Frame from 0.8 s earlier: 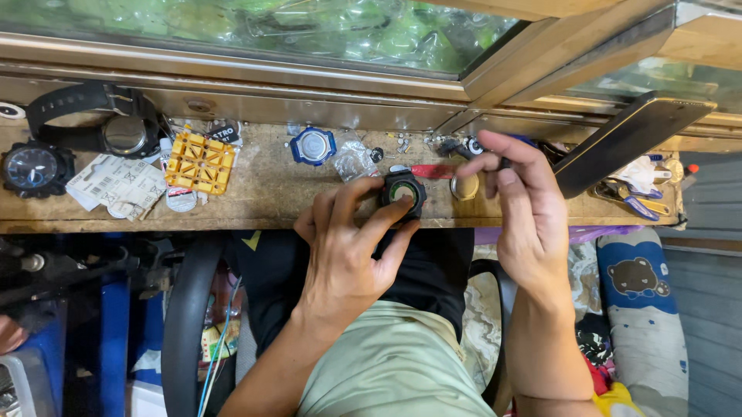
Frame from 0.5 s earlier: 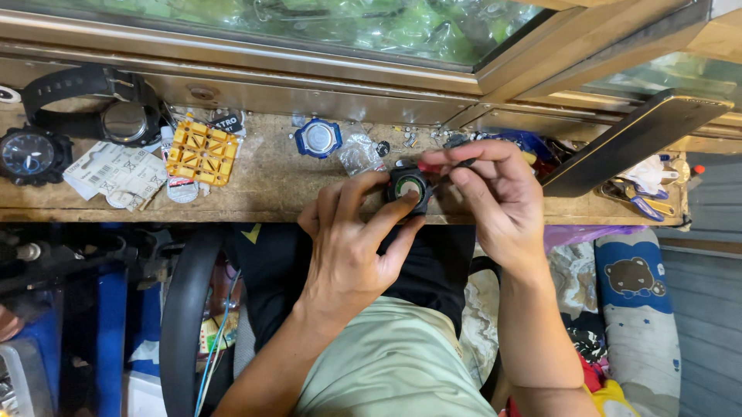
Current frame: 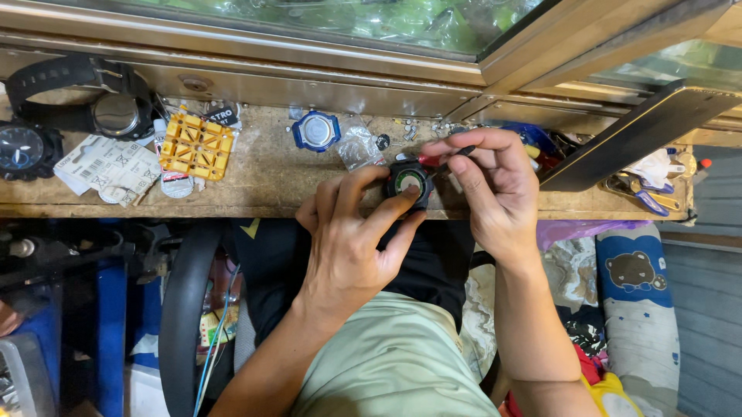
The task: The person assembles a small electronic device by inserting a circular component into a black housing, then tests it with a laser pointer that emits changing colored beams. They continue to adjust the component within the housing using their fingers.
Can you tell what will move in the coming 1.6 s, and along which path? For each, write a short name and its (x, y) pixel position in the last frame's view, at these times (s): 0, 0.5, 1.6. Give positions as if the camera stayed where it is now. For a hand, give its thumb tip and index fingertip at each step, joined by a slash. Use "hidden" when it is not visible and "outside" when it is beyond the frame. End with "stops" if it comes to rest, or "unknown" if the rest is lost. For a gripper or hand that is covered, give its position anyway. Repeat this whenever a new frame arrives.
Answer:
thin black hand tool: (453, 159) (453, 162) (449, 187)
right hand: (457, 162)/(459, 145) (452, 165)/(455, 149) (454, 197)/(443, 180)

